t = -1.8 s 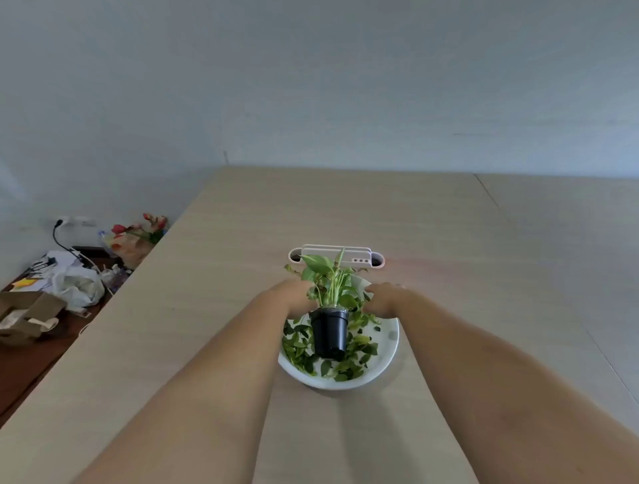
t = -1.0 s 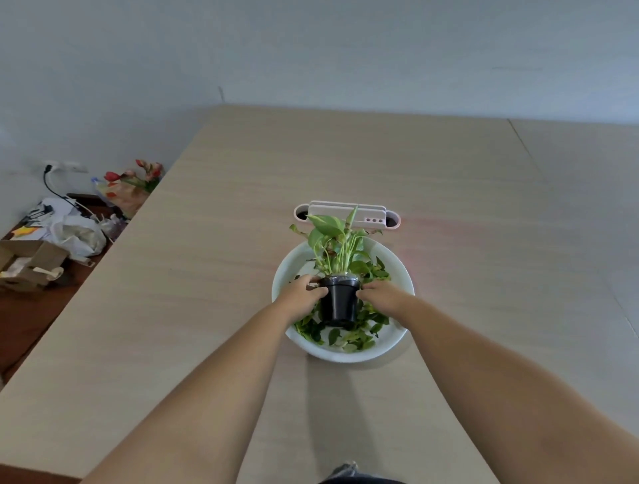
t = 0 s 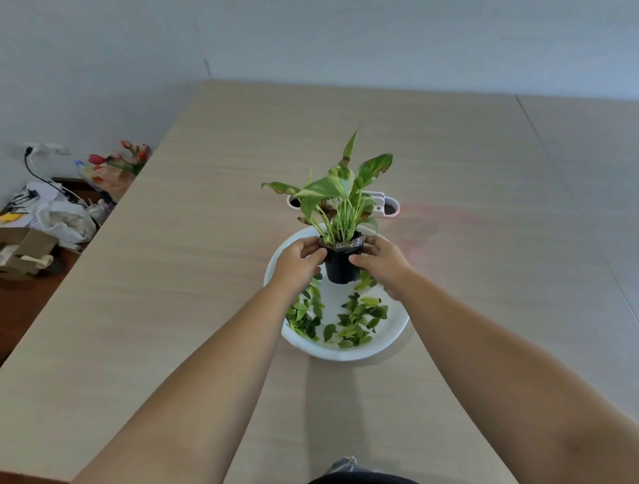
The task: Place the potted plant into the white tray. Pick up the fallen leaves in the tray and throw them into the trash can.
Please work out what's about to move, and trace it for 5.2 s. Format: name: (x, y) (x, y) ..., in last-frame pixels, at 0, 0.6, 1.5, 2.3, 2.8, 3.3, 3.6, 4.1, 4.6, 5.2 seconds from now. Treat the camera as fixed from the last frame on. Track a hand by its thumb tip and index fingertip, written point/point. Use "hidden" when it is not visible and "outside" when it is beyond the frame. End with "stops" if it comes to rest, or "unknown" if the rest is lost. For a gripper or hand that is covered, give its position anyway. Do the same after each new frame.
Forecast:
green plant in black pot: (341, 230) (339, 251) (340, 268) stops
handful of leaf scraps: hidden hidden hidden (334, 328) (331, 325) (330, 323) (335, 318) (331, 317) (283, 343) outside
left hand: (322, 252)/(317, 240) (324, 275)/(319, 264) (327, 295)/(326, 287) (313, 332)/(320, 316) (320, 340)/(325, 303) (313, 320)/(318, 321) (312, 318)/(319, 318) (307, 312)/(302, 303) (264, 337)/(258, 332) outside
right hand: (349, 262)/(351, 242) (355, 282)/(353, 266) (353, 289)/(358, 288) (357, 332)/(354, 318) (344, 340)/(335, 310) (357, 327)/(343, 324) (359, 320)/(349, 317) (354, 312)/(355, 305) (301, 336)/(303, 326) (94, 468)/(84, 462)

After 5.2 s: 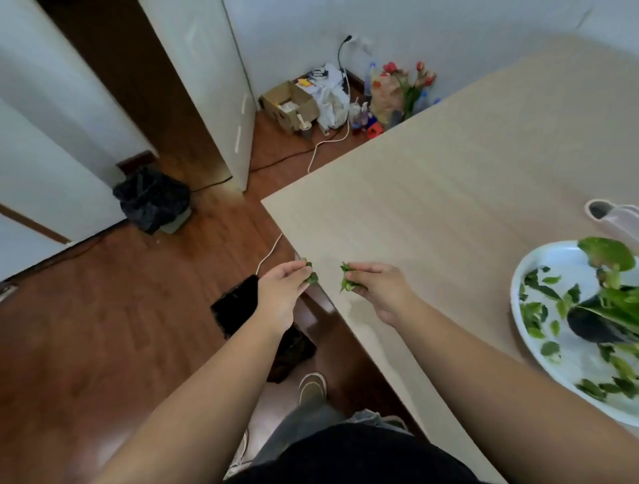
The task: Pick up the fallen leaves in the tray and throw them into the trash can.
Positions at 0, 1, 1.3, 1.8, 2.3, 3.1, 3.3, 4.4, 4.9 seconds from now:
handful of leaf scraps: (329, 275) (262, 315) (261, 325) stops
left hand: (309, 271)/(307, 265) (224, 298)/(224, 294) (224, 291)/(226, 285) (294, 233)/(298, 228) (450, 267)/(457, 264) (545, 338)/(550, 323) (546, 339)/(545, 318) (545, 313)/(541, 314) (542, 335)/(551, 332)
right hand: (345, 278)/(347, 269) (247, 294)/(248, 296) (248, 287)/(252, 289) (323, 248)/(313, 245) (502, 318)/(494, 306) (603, 400)/(597, 376) (603, 389)/(600, 368) (597, 378)/(576, 372) (584, 382)/(556, 363)

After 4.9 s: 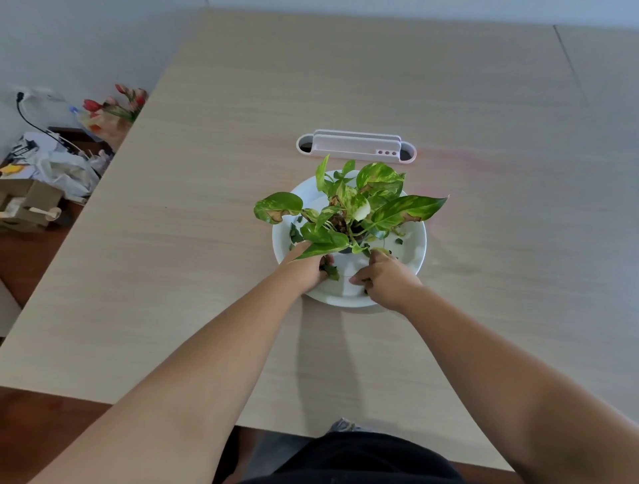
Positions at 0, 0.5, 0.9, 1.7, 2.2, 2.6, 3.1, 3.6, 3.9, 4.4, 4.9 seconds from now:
handful of leaf scraps: (345, 272) (348, 274) hidden hidden (349, 261) (329, 279) (181, 347) outside outside outside hidden
left hand: (327, 274)/(332, 265) (335, 279)/(331, 276) (336, 275)/(318, 264) (321, 278)/(323, 276) (321, 270)/(319, 269) (315, 276)/(306, 272) (173, 339)/(163, 340) outside outside outside (59, 390)/(69, 376)
right hand: (370, 283)/(351, 283) (381, 274)/(369, 278) (360, 288)/(369, 273) (389, 280)/(381, 287) (384, 263)/(385, 262) (350, 280)/(356, 273) (211, 355)/(210, 349) outside outside (73, 480)/(67, 471) (94, 390)/(93, 375)

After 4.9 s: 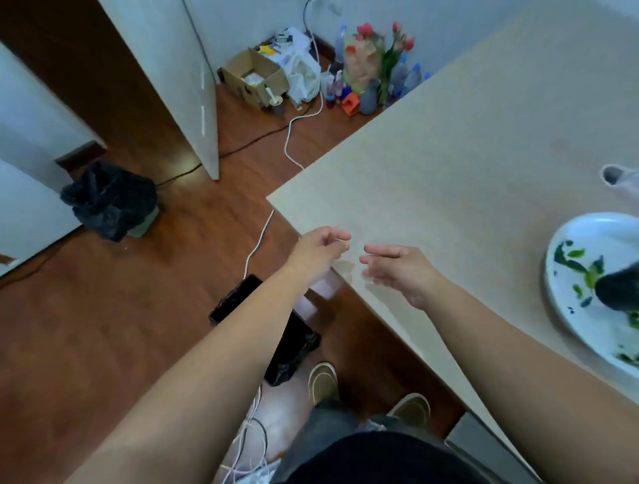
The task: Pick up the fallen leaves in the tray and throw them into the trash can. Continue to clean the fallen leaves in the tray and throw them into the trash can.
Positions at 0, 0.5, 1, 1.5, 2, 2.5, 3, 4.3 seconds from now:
handful of leaf scraps: hidden hidden hidden hidden hidden (606, 351) (608, 351) (594, 339)
left hand: (345, 245)/(349, 240) (544, 282)/(553, 278) (587, 326)/(593, 305) (590, 323)/(587, 316) (580, 317)/(580, 297) (578, 319)/(583, 297) (584, 319)/(587, 316) (586, 329)/(584, 318)
right hand: (368, 263)/(364, 251) (575, 326)/(571, 308) outside outside (633, 345)/(615, 327) outside/(637, 326) outside/(631, 337) outside

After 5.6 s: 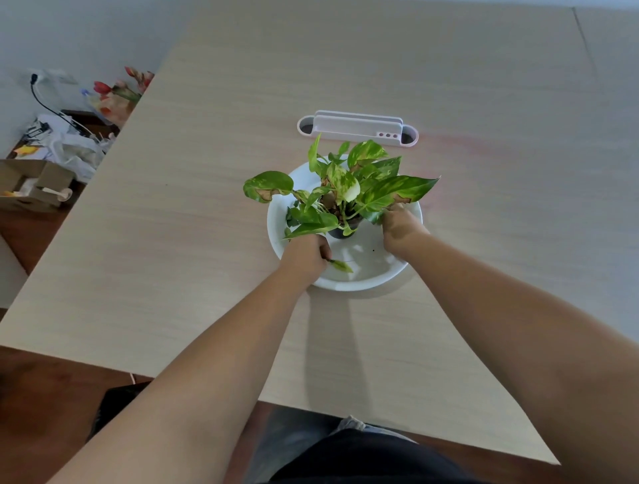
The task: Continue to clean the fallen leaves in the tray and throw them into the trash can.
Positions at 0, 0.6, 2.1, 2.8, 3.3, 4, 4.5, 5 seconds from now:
handful of leaf scraps: (338, 264) (364, 262) (350, 270) hidden hidden (298, 274) (96, 389) outside
left hand: (319, 262)/(329, 263) (349, 260)/(328, 252) (302, 259)/(310, 253) (317, 266)/(312, 259) (305, 252)/(305, 252) (274, 267)/(268, 259) (80, 391)/(72, 389) outside
right hand: (387, 220)/(384, 210) (382, 241)/(377, 228) (367, 268)/(337, 265) (358, 273)/(365, 265) (371, 254)/(370, 259) (313, 269)/(318, 263) (101, 394)/(90, 387) (36, 471)/(21, 473)

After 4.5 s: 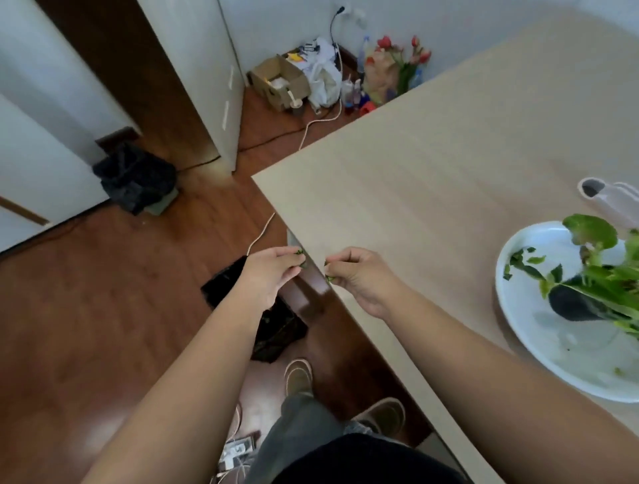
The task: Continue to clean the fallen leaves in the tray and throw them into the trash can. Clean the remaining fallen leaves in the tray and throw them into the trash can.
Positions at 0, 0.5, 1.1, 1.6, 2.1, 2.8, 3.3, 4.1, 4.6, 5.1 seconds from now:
round white tray: (577, 309) (577, 309) (577, 309) (577, 309) (577, 309) (576, 304) (572, 318) (566, 300) (571, 299) (563, 304)
handful of leaf scraps: (316, 266) (213, 288) (213, 298) hidden hidden hidden hidden hidden hidden hidden
left hand: (302, 258)/(300, 253) (198, 290)/(198, 287) (197, 282)/(201, 284) (228, 239)/(238, 237) (375, 228)/(385, 228) (525, 345)/(504, 316) (504, 289)/(506, 285) (513, 298)/(515, 288) (526, 311)/(506, 302) (527, 328)/(529, 336)
right hand: (323, 274)/(328, 265) (221, 278)/(216, 272) (229, 278)/(236, 283) (258, 242)/(261, 247) (411, 245)/(401, 240) (632, 421)/(608, 384) outside/(638, 387) (555, 365)/(546, 349) (572, 376)/(583, 345) (567, 384)/(569, 368)

